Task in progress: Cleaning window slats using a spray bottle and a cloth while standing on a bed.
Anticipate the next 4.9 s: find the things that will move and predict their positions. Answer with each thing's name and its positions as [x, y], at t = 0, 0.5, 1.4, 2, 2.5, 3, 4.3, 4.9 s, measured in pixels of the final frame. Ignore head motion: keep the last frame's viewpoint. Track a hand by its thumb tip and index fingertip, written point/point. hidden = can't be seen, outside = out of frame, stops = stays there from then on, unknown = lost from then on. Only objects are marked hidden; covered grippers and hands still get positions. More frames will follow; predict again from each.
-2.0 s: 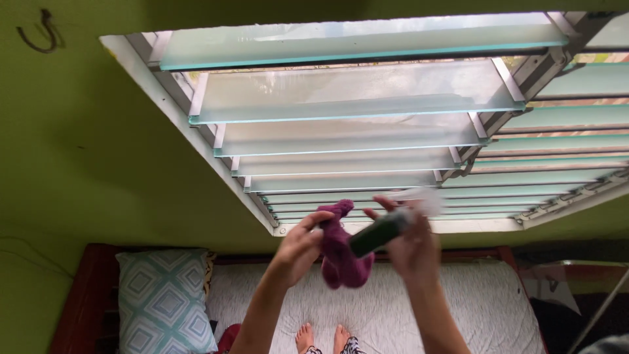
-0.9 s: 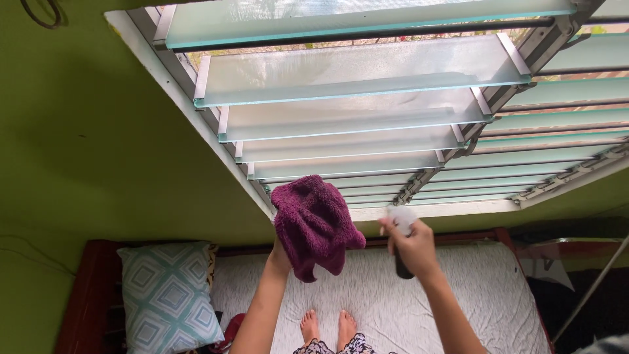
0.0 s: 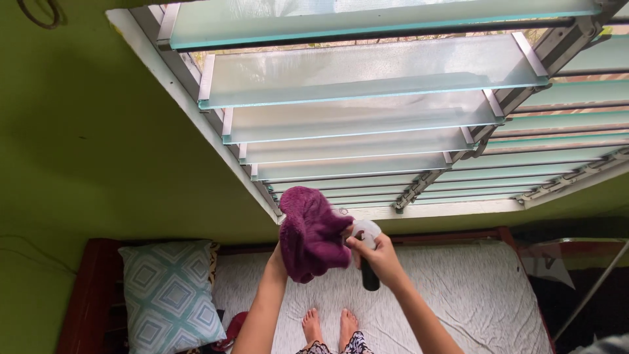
dark spray bottle with white trigger: [369, 252] [366, 251] [299, 231] [266, 209] [282, 182] stops
purple cloth: [313, 234] [307, 269] [389, 246] [392, 189] [381, 196] [409, 196] [400, 202] [385, 189]
left hand: [305, 228]/[314, 220] [334, 255]/[342, 236] [325, 246]/[320, 243] [290, 212]/[286, 211] [290, 185]/[280, 163] [291, 185]/[285, 172] [291, 185]/[285, 168] [287, 188]/[281, 174]
right hand: [349, 238]/[346, 234] [367, 232]/[361, 224] [437, 218]/[423, 212] [388, 166]/[388, 167] [410, 155]/[417, 146] [422, 151]/[431, 143] [398, 167]/[398, 154] [426, 163]/[431, 157]

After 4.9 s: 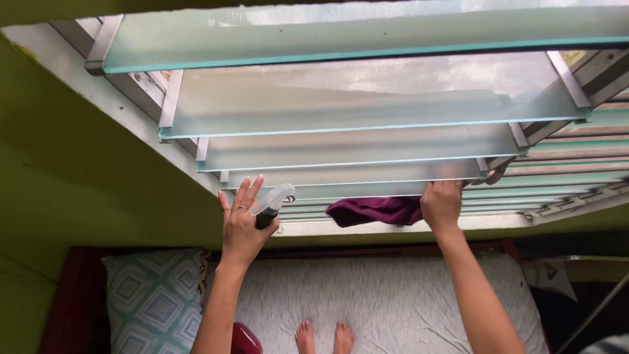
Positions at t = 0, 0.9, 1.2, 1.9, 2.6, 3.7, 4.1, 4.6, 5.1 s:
dark spray bottle with white trigger: [270, 207] [269, 210] [254, 238] [270, 216] [270, 214] [242, 193] [244, 193] [239, 199] [239, 199]
purple cloth: [383, 210] [327, 212] [407, 203] [300, 213] [398, 205] [294, 214] [316, 208] [282, 214] [292, 218]
left hand: [275, 217]/[268, 202] [276, 220]/[272, 204] [270, 238]/[265, 228] [277, 221]/[265, 212] [271, 226]/[259, 219] [251, 218]/[240, 183] [252, 220]/[239, 182] [249, 220]/[243, 185] [249, 219]/[243, 198]
right hand: [429, 184]/[433, 176] [351, 192]/[350, 175] [365, 171]/[366, 171] [312, 192]/[304, 172] [338, 190]/[332, 179] [257, 213]/[250, 200] [278, 203]/[272, 189] [254, 215]/[248, 210] [307, 205]/[293, 189]

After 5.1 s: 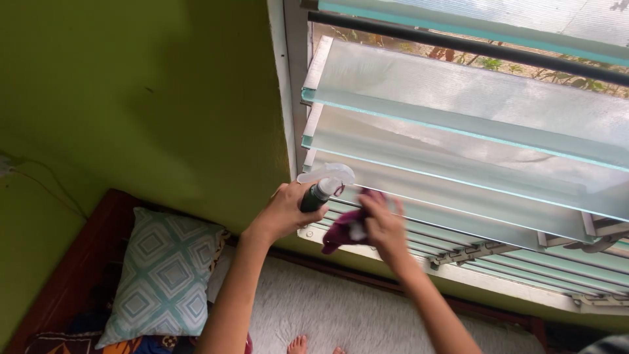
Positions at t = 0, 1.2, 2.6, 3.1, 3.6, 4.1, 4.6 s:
dark spray bottle with white trigger: [322, 188] [320, 193] [324, 197] [327, 216] [354, 220] stops
purple cloth: [352, 225] [367, 228] [475, 263] [374, 223] [531, 277] [490, 272] [466, 260]
left hand: [327, 210]/[325, 188] [327, 212]/[324, 188] [330, 213]/[330, 191] [335, 230]/[340, 197] [358, 232]/[351, 214] [353, 228]/[349, 213] [349, 231]/[343, 218]
right hand: [371, 218]/[362, 198] [358, 196]/[356, 194] [497, 225]/[495, 226] [331, 186]/[331, 180] [490, 229]/[494, 222] [534, 278]/[528, 263] [513, 245]/[508, 230]

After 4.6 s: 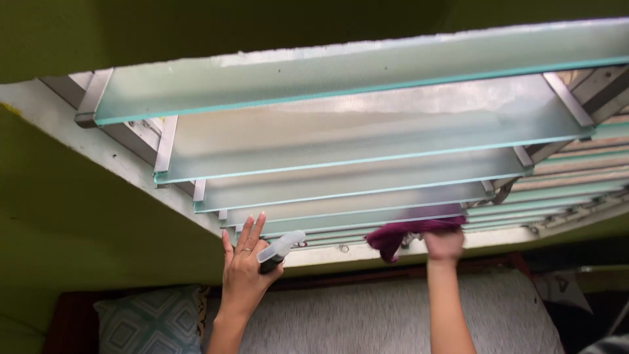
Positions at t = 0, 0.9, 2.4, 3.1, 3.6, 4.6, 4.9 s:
dark spray bottle with white trigger: [278, 253] [276, 246] [283, 243] [281, 237] [283, 239] stops
purple cloth: [413, 232] [401, 234] [334, 250] [396, 230] [398, 231] [380, 233] [338, 244]
left hand: [280, 265]/[267, 256] [277, 260]/[267, 251] [278, 261]/[269, 245] [283, 253]/[269, 244] [285, 253]/[272, 241] [286, 255]/[273, 241] [285, 255]/[270, 246]
right hand: [446, 202]/[438, 190] [438, 216]/[435, 205] [285, 223]/[285, 212] [325, 213]/[326, 200] [362, 213]/[367, 209] [328, 210]/[333, 202] [348, 209]/[348, 200]

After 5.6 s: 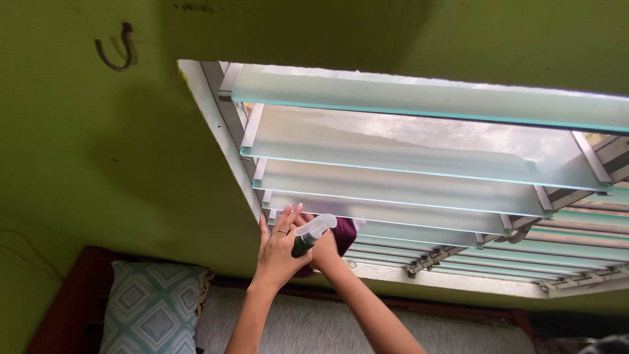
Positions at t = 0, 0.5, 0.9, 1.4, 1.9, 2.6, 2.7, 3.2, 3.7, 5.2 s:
dark spray bottle with white trigger: [311, 235] [306, 237] [305, 239] [303, 239] [287, 267] [298, 292] [300, 295] [368, 318] [352, 296] [396, 285]
purple cloth: [339, 236] [411, 266] [417, 260] [330, 243] [420, 261] [450, 276] [446, 276] [376, 301] [367, 275] [374, 343]
frosted glass louvre window slats: [395, 190] [395, 190] [395, 190] [395, 190] [395, 190] [384, 186] [381, 187] [394, 183] [376, 187] [404, 204]
left hand: [308, 251]/[310, 228] [306, 252]/[299, 246] [306, 251]/[300, 245] [302, 255]/[300, 228] [293, 276]/[294, 257] [307, 307]/[309, 289] [310, 308]/[311, 290] [376, 341]/[381, 322] [364, 316]/[366, 298] [398, 327]/[399, 299]
right hand: [291, 240]/[284, 217] [413, 230]/[420, 220] [431, 223]/[430, 219] [277, 234]/[273, 212] [456, 246]/[446, 231] [504, 246]/[508, 245] [504, 247]/[503, 248] [390, 281]/[381, 276] [489, 249]/[493, 248] [382, 313]/[369, 254]

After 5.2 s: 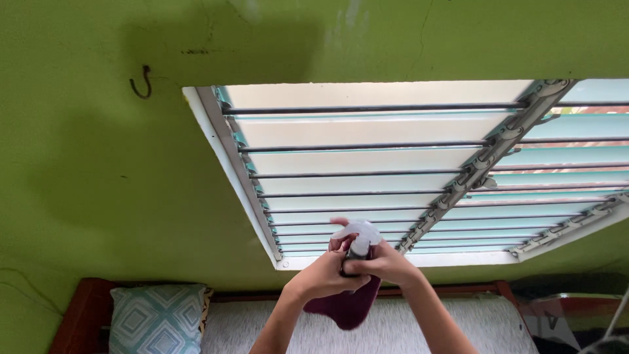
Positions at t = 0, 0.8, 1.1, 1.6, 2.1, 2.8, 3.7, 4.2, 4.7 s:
dark spray bottle with white trigger: [358, 248] [286, 149] [395, 152] [364, 184] [374, 199] [302, 230] [290, 233] [438, 191] [304, 237]
purple cloth: [346, 300] [275, 292] [280, 290] [284, 291] [272, 238] [215, 288] [245, 279] [260, 282] [329, 268]
left hand: [363, 282]/[364, 261] [279, 282]/[287, 281] [285, 286]/[293, 286] [283, 283]/[290, 269] [273, 232]/[273, 214] [209, 275]/[203, 259] [237, 281]/[230, 263] [256, 278]/[262, 266] [325, 265]/[321, 254]
right hand: [346, 269]/[333, 225] [266, 147]/[273, 142] [383, 134]/[379, 136] [347, 175]/[355, 176] [359, 191]/[366, 189] [289, 230]/[299, 223] [278, 234]/[291, 228] [429, 171]/[427, 172] [316, 275]/[307, 188]

